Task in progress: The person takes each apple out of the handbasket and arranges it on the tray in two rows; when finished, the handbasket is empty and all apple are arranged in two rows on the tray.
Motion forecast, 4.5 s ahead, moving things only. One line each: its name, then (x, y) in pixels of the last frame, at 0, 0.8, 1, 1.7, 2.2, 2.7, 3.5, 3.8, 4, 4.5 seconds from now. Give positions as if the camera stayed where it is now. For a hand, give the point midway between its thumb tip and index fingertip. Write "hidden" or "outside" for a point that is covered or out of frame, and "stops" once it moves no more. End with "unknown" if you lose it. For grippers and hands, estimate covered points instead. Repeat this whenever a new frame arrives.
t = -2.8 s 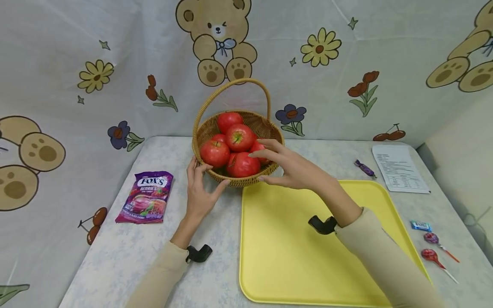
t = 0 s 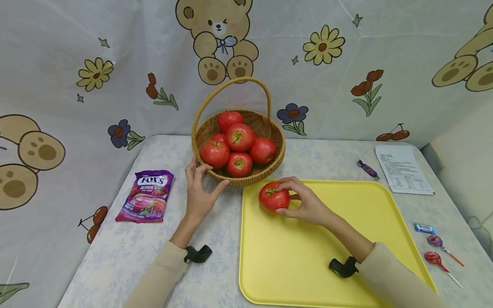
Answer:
red apple: (240, 138) (240, 138) (240, 138) (240, 138) (240, 138) (238, 137) (249, 138) (275, 151) (291, 163) (309, 194)
right hand: (280, 203) (284, 207) (285, 196) (252, 145) (239, 142) (238, 142) (255, 143) (282, 157) (298, 171) (314, 199)

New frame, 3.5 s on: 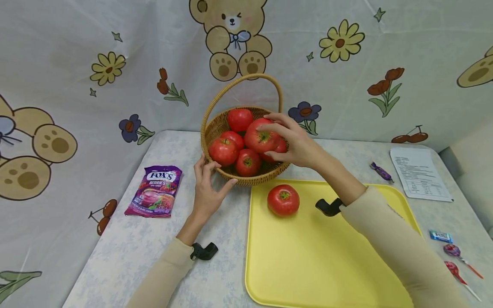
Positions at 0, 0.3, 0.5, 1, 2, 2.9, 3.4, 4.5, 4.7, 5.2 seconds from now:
red apple: (261, 137) (289, 151) (305, 165) (322, 197) (322, 204) (313, 206) stops
right hand: (266, 142) (294, 158) (310, 172) (326, 202) (324, 201) (265, 156) (231, 149) (222, 153) (222, 153) (230, 148)

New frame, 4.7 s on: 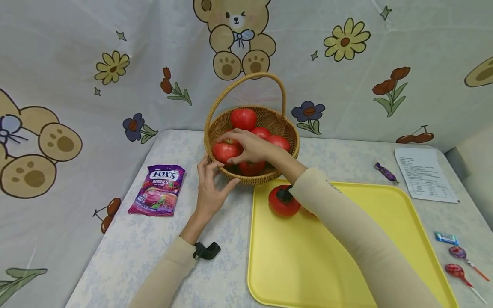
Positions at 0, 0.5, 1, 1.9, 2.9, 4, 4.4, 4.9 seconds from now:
red apple: (227, 151) (235, 146) (266, 144) (354, 186) (366, 208) (360, 212) stops
right hand: (225, 152) (233, 148) (269, 148) (358, 194) (368, 215) (298, 158) (271, 148) (269, 153)

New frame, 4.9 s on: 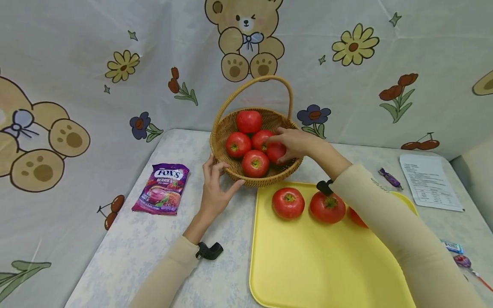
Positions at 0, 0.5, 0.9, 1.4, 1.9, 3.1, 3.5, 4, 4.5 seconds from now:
red apple: (278, 151) (277, 151) (279, 145) (287, 141) (334, 155) (409, 215) stops
right hand: (274, 155) (276, 152) (280, 146) (290, 144) (336, 158) (413, 222) (412, 223) (411, 215) (369, 188)

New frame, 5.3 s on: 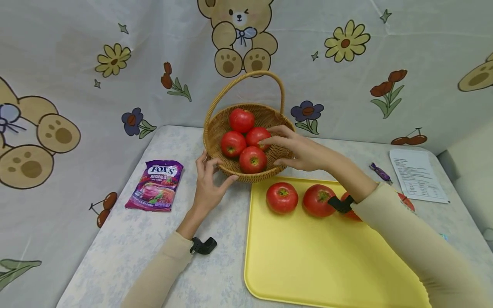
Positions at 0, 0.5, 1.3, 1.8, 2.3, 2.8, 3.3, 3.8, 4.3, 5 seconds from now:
red apple: (253, 160) (252, 160) (251, 161) (251, 159) (258, 144) (287, 147) (294, 207) (290, 234) (288, 236) (285, 233)
right hand: (271, 156) (254, 162) (253, 162) (252, 160) (259, 146) (292, 152) (299, 213) (294, 240) (290, 240) (289, 230)

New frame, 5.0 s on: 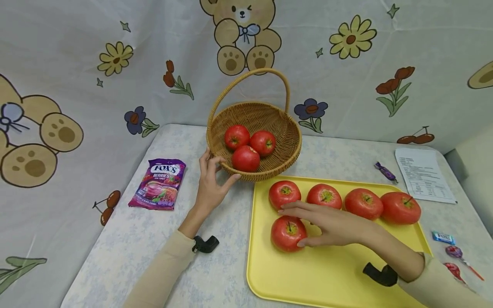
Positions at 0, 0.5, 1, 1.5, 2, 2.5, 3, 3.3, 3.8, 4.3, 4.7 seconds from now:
red apple: (263, 143) (263, 143) (263, 143) (259, 142) (256, 143) (256, 143) (258, 142) (261, 140) (268, 133) (293, 156) (324, 201)
right hand: (292, 230) (291, 177) (264, 146) (259, 145) (260, 147) (260, 147) (260, 146) (263, 143) (270, 136) (295, 160) (321, 206)

